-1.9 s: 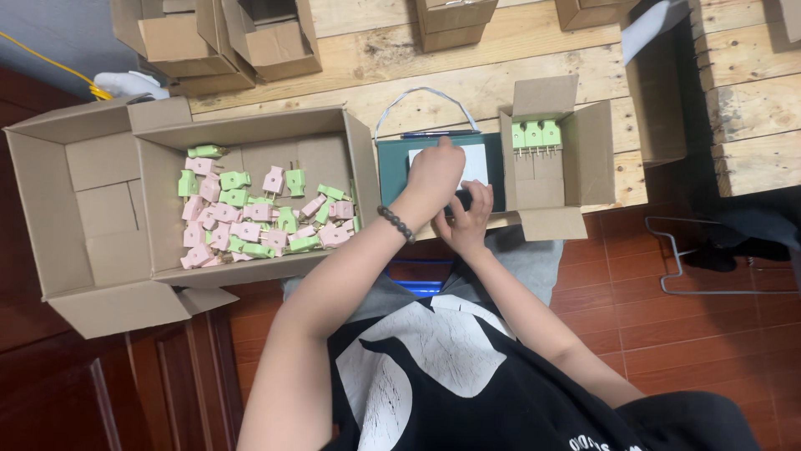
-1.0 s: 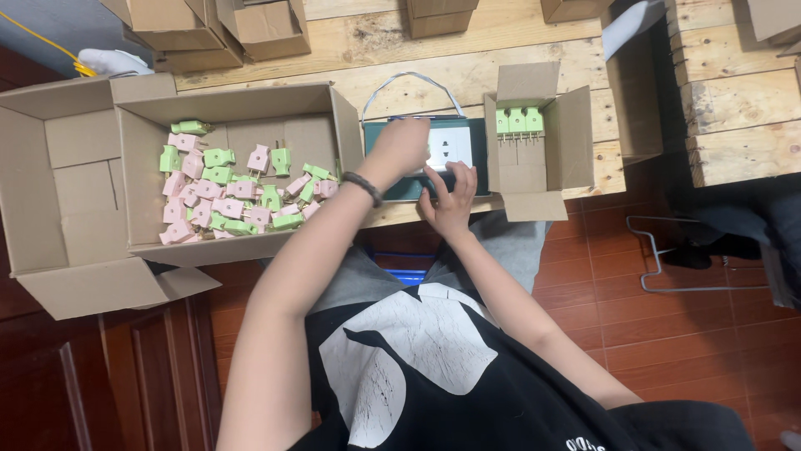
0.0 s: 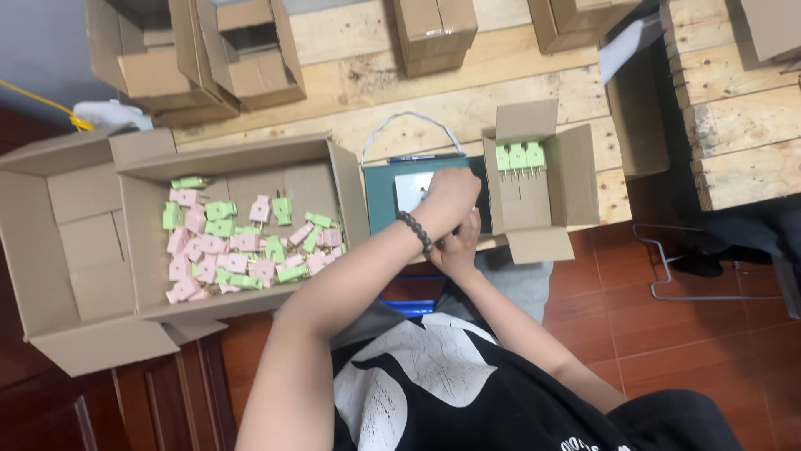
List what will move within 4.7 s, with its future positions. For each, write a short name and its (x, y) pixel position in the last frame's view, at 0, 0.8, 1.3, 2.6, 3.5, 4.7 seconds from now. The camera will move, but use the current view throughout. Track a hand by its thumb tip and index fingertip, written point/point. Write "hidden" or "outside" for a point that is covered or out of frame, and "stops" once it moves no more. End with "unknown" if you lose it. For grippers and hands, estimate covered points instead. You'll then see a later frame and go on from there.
light green plug: hidden hidden hidden (434, 201) hidden (483, 245)
left hand: (462, 194)/(462, 201) (450, 201)/(446, 188) (414, 197)/(422, 197) (437, 203)/(428, 181) (461, 188)/(463, 195) (450, 277)/(446, 254)
right hand: (424, 235)/(437, 227) (429, 232)/(435, 220) (430, 229)/(430, 210) (430, 232)/(429, 213) (424, 236)/(437, 226) (492, 241)/(499, 226)

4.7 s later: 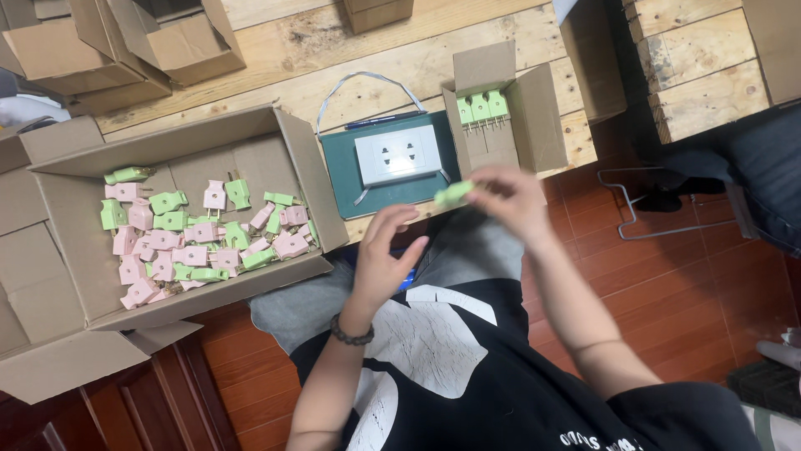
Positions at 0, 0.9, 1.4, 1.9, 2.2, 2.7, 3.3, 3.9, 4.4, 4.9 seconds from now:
light green plug: (454, 194) (472, 177) (473, 190) stops
light green plug: (279, 198) (279, 198) (280, 201) (269, 192) (394, 242) (420, 266) (424, 266) (414, 257) (416, 265) (416, 264)
left hand: (425, 238)/(417, 214) (319, 275)/(319, 266) (258, 208)/(269, 195) (259, 206)/(254, 176) (381, 270)/(374, 240) (412, 266)/(416, 243) (408, 294)/(402, 267) (400, 264)/(399, 239) (428, 288)/(419, 246) (417, 285)/(399, 258)
right hand: (464, 196)/(470, 180) (477, 162)/(463, 140) (511, 202)/(510, 184) (474, 203)/(471, 193) (400, 267)/(399, 213) (411, 289)/(423, 255) (434, 293)/(436, 254) (420, 281)/(427, 243) (425, 288)/(435, 245) (421, 274)/(427, 253)

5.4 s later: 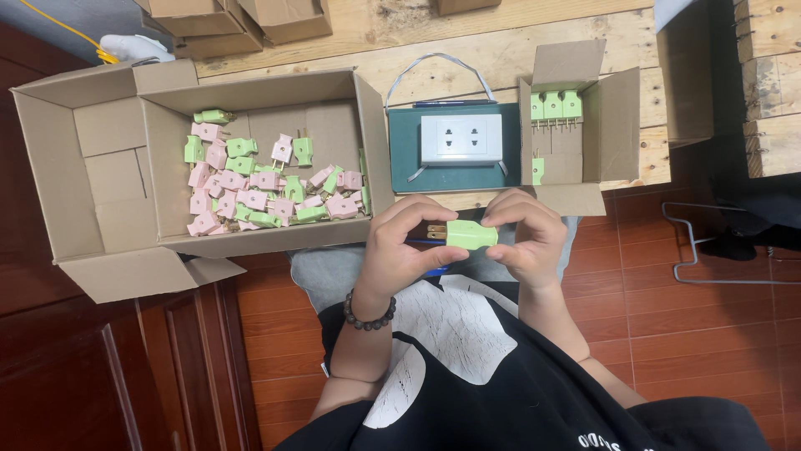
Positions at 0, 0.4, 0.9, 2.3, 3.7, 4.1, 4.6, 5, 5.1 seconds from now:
light green plug: (471, 234) (467, 226) (472, 225) (474, 242) (461, 246) (471, 241) (470, 237) (469, 221) (469, 218)
left hand: (466, 251)/(453, 215) (457, 238)/(457, 208) (460, 239)/(457, 201) (485, 262)/(473, 222) (448, 235)/(448, 245) (459, 247)/(465, 234) (468, 244)/(467, 217) (454, 228)/(461, 207) (452, 230)/(453, 200)
right hand: (481, 252)/(484, 221) (471, 248)/(485, 223) (477, 248)/(492, 220) (453, 255)/(456, 221) (470, 254)/(481, 249) (479, 239)/(478, 214) (479, 242)/(467, 203) (478, 239)/(484, 204) (491, 233)/(485, 196)

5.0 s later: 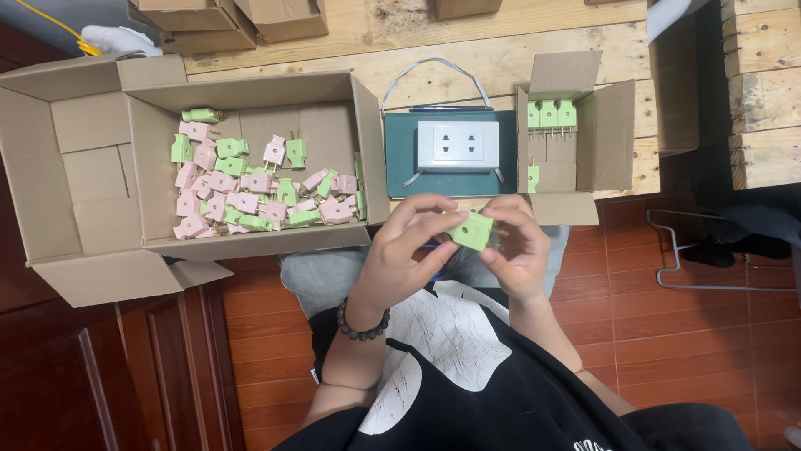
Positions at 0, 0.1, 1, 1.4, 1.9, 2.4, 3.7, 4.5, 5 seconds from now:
light green plug: (472, 231) (471, 227) (446, 138) (455, 131) (465, 124) (475, 116) (484, 107) (477, 140) hidden
left hand: (458, 238)/(466, 217) (455, 239)/(458, 210) (429, 146)/(433, 137) (452, 138)/(450, 147) (442, 137)/(444, 134) (468, 119)/(480, 113) (484, 119)/(488, 99) (462, 122)/(463, 125) (475, 132)/(473, 140)
right hand: (479, 248)/(485, 212) (492, 243)/(486, 204) (439, 192)/(446, 168) (441, 178)/(449, 162) (441, 180)/(446, 159) (442, 179)/(446, 155) (442, 180)/(447, 156) (441, 180)/(447, 160) (441, 184)/(452, 169)

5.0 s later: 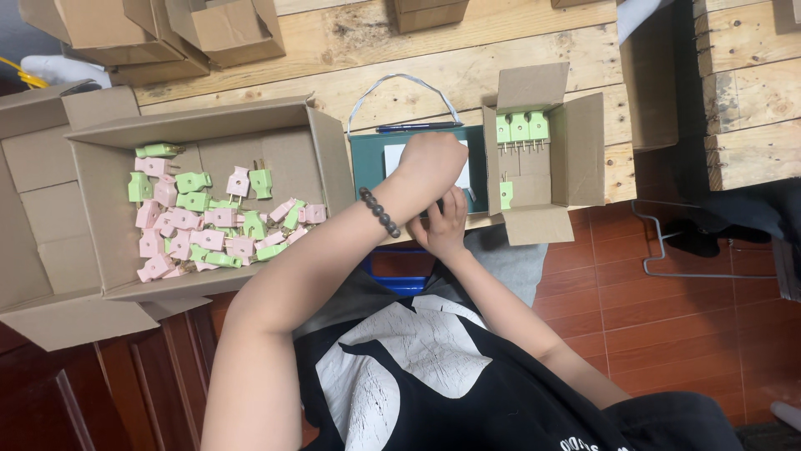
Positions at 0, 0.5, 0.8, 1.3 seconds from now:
left hand: (444, 161)/(443, 169) (451, 169)/(449, 177) (452, 176)/(451, 184) (448, 163)/(446, 161)

